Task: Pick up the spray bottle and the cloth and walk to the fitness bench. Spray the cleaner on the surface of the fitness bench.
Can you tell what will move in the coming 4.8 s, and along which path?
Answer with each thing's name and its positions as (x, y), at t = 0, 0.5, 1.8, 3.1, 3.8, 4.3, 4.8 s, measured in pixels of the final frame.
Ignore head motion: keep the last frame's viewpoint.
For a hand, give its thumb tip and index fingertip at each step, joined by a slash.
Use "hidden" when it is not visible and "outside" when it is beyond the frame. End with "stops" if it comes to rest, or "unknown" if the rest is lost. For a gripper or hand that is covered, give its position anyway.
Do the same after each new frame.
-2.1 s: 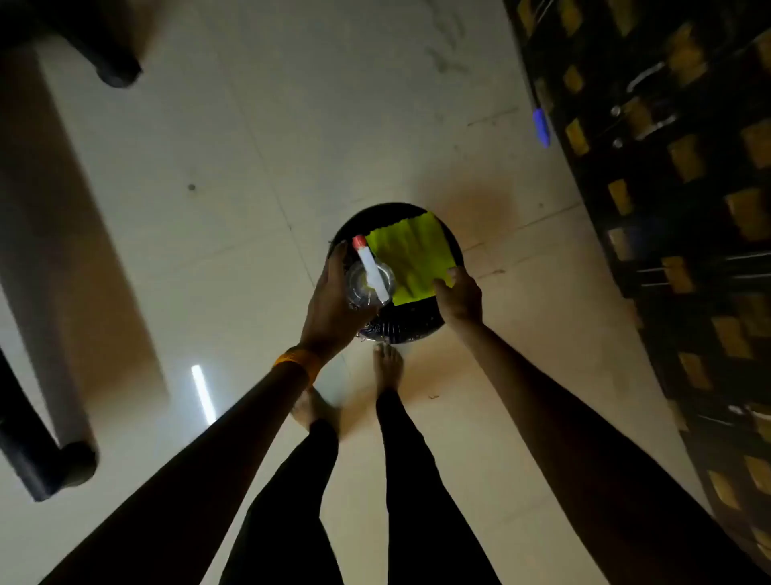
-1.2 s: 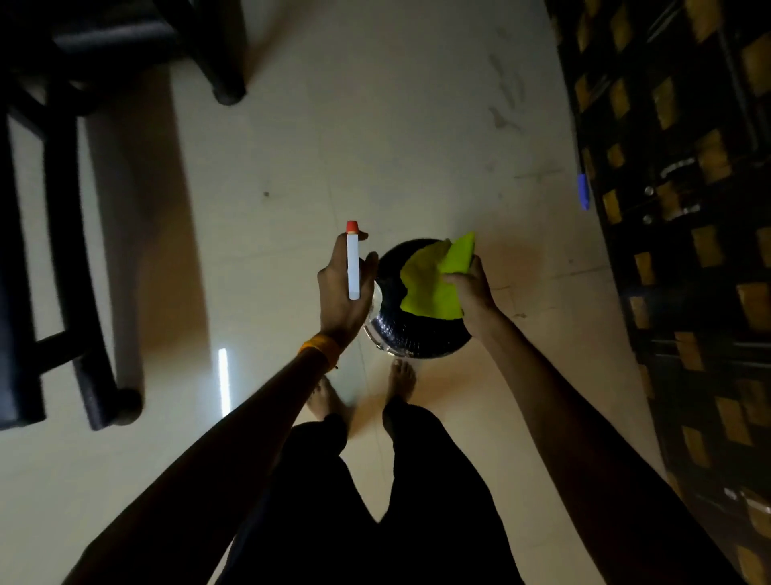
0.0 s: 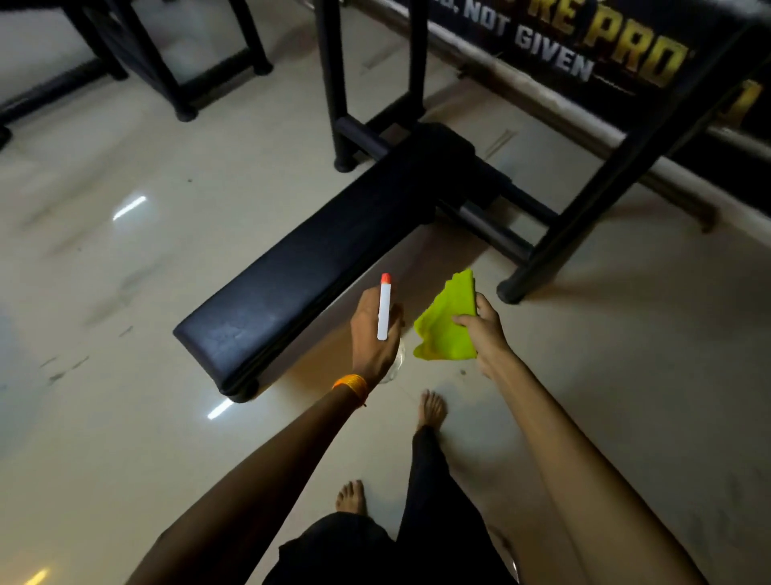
clear spray bottle with white and orange nozzle: (385, 330) (373, 233) (336, 244) (323, 316) (338, 300) (358, 295) (346, 258)
lime green cloth: (447, 321) (419, 223) (359, 210) (357, 209) (357, 209) (357, 209) (361, 218)
left hand: (396, 308)/(397, 301) (372, 207)/(370, 198) (319, 225)/(320, 227) (290, 300)/(307, 307) (312, 274)/(325, 287) (335, 266)/(346, 279) (328, 232)/(334, 240)
right hand: (451, 323)/(453, 297) (423, 215)/(418, 201) (342, 232)/(327, 219) (317, 279)/(295, 271) (320, 270)/(299, 255) (338, 246)/(321, 234) (359, 218)/(350, 209)

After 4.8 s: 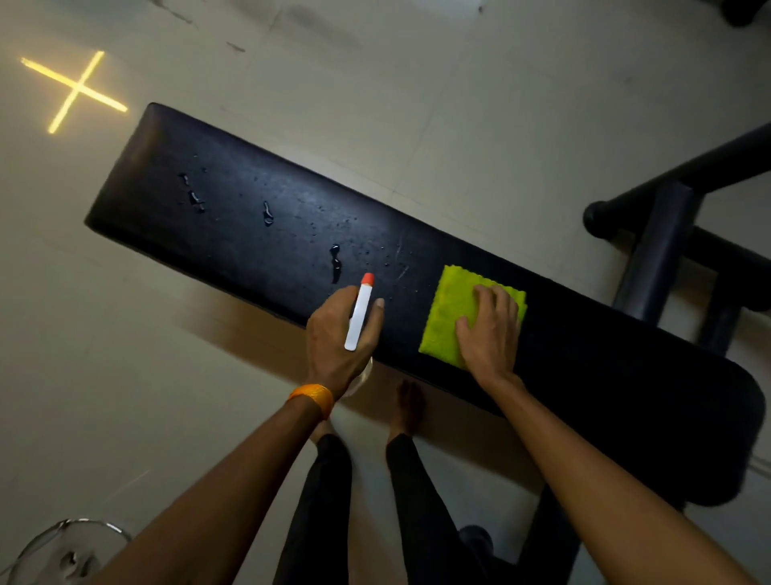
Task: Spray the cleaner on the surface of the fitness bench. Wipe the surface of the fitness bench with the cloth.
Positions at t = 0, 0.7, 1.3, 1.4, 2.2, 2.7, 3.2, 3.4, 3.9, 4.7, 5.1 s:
clear spray bottle with white and orange nozzle: (355, 339) (430, 278) (461, 288) (461, 302) stops
lime green cloth: (471, 318) (483, 309) (502, 341) (482, 351) (271, 273) (257, 194) (273, 224) (249, 243) (261, 222) (262, 234) (260, 234)
left hand: (374, 297)/(368, 312) (468, 251)/(454, 245) (480, 307)/(454, 253) (454, 309)/(435, 296) (241, 247)/(238, 264) (223, 131)/(235, 109) (167, 173)/(170, 142) (170, 180)/(172, 144) stops
right hand: (463, 322)/(477, 295) (512, 313)/(517, 306) (498, 335)/(518, 311) (474, 345)/(493, 319) (279, 271)/(291, 253) (217, 270)/(233, 263) (243, 188)/(256, 153) (214, 226)/(241, 197) (233, 188)/(252, 158) (232, 209)/(250, 178) (228, 217)/(246, 188)

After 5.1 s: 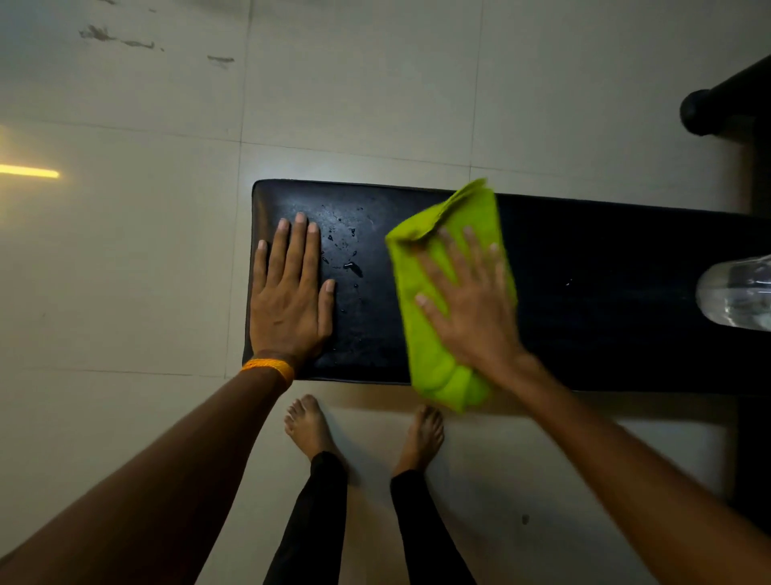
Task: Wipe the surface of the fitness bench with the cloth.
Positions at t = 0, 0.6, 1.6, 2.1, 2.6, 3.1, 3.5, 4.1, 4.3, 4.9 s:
lime green cloth: (454, 296) (462, 284) (412, 284) (410, 288) (350, 278) (330, 313) (314, 279) (346, 273) (332, 284) (305, 270)
left hand: (326, 276)/(304, 225) (327, 277)/(305, 225) (328, 276)/(307, 225) (411, 281)/(393, 224) (384, 288)/(372, 231) (364, 298)/(340, 282) (359, 281)/(335, 227) (394, 265)/(369, 205) (372, 313)/(356, 252) (340, 251)/(316, 192)
right hand: (419, 292)/(422, 246) (428, 269)/(443, 224) (385, 262)/(392, 214) (481, 251)/(494, 210) (478, 252)/(495, 210) (474, 252)/(496, 209) (475, 251)/(497, 210) (472, 251)/(495, 208) (445, 260)/(472, 212) (411, 280)/(436, 230)

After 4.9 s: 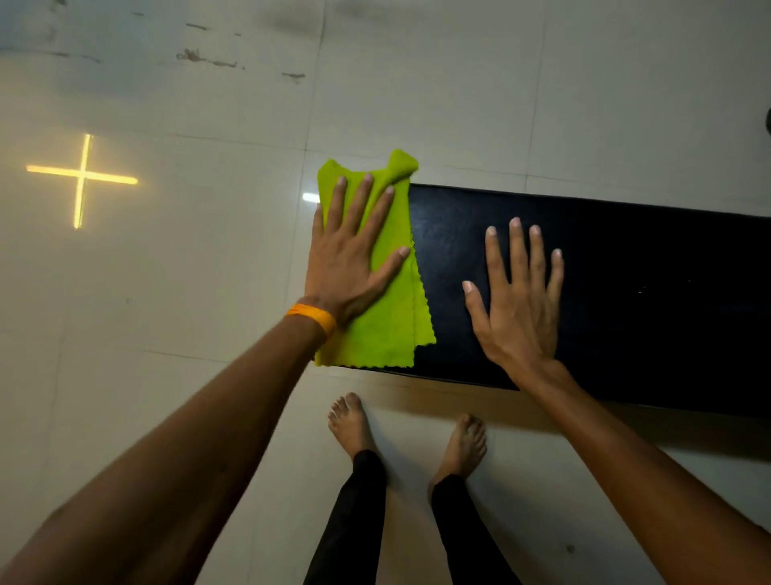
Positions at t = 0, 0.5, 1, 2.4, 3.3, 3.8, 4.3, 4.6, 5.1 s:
lime green cloth: (370, 265) (432, 274) (481, 285) (624, 304) (710, 328) (686, 315) (714, 318) (685, 310) (651, 313)
left hand: (404, 249)/(385, 193) (481, 279)/(469, 223) (527, 313)/(522, 259) (434, 263)/(427, 212) (579, 279)/(578, 221) (578, 279)/(577, 222) (578, 279)/(578, 221) (579, 279)/(578, 222) (478, 285)/(464, 234)
right hand: (472, 280)/(500, 232) (514, 277)/(543, 233) (567, 290)/(587, 248) (591, 296)/(597, 247) (676, 328)/(711, 291) (647, 295)/(666, 246) (686, 285)/(724, 244) (653, 277)/(677, 230) (629, 270)/(675, 241)

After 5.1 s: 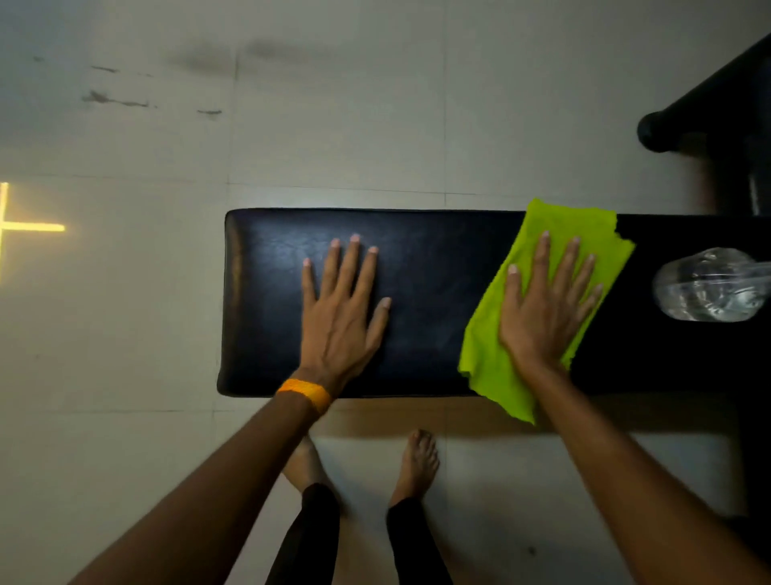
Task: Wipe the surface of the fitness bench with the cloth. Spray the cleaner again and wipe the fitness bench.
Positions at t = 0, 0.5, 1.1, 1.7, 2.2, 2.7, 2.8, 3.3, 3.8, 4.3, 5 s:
clear spray bottle with white and orange nozzle: (720, 285) (720, 285) (720, 285) (720, 285) (720, 285) (720, 285) (720, 285) (721, 274) outside outside (712, 430)
lime green cloth: (542, 308) (429, 299) (424, 307) (535, 311) (558, 306) (587, 306) (587, 304) (594, 299) stops
left hand: (382, 298)/(365, 251) (296, 299)/(275, 254) (291, 300)/(276, 256) (420, 296)/(405, 248) (472, 293)/(458, 244) (572, 295)/(556, 247) (600, 291)/(585, 246) (616, 305)/(599, 258) (619, 304)/(594, 261) (620, 309)/(594, 263) (629, 312)/(614, 267)
right hand: (516, 270)/(551, 241) (387, 280)/(409, 241) (398, 299)/(396, 258) (506, 294)/(534, 256) (535, 315)/(546, 269) (573, 307)/(586, 268) (595, 312)/(592, 282) (733, 277)/outside outside outside (726, 374)/(745, 392)

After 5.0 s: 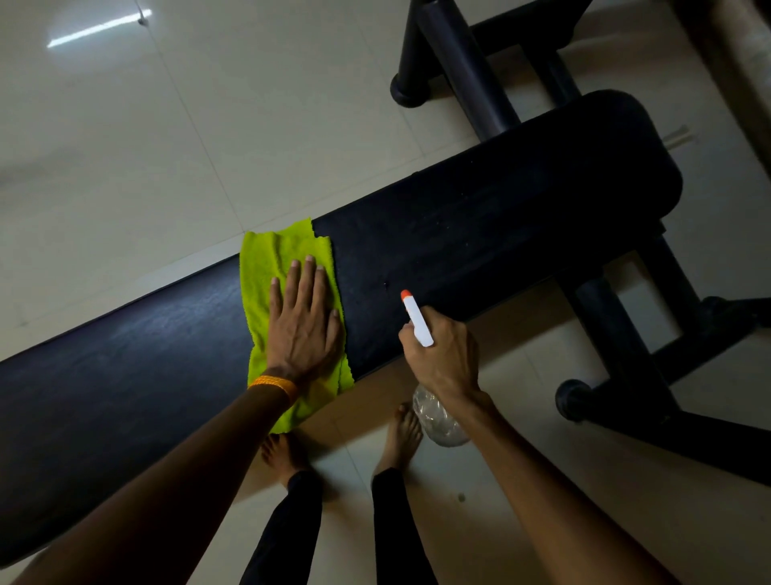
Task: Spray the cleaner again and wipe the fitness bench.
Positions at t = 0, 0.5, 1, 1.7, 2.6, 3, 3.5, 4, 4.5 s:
clear spray bottle with white and orange nozzle: (432, 374) (466, 369) (522, 326) (574, 274) (324, 328) (123, 349) (128, 363) stops
lime green cloth: (294, 321) (294, 321) (294, 321) (294, 321) (294, 321) (294, 321) (294, 321) (299, 324) (412, 280)
left hand: (332, 309)/(315, 272) (364, 301)/(347, 260) (460, 262)/(440, 221) (474, 259)/(449, 213) (254, 324)/(229, 286) (108, 392)/(84, 360) (130, 422)/(121, 409) (268, 380)/(251, 368) (348, 280)/(362, 255)
right hand: (409, 330)/(418, 342) (454, 320)/(457, 334) (518, 278)/(524, 291) (586, 224)/(576, 243) (297, 290)/(303, 287) (73, 315)/(84, 302) (140, 373)/(138, 301) (287, 313)/(280, 306) (453, 281)/(467, 272)

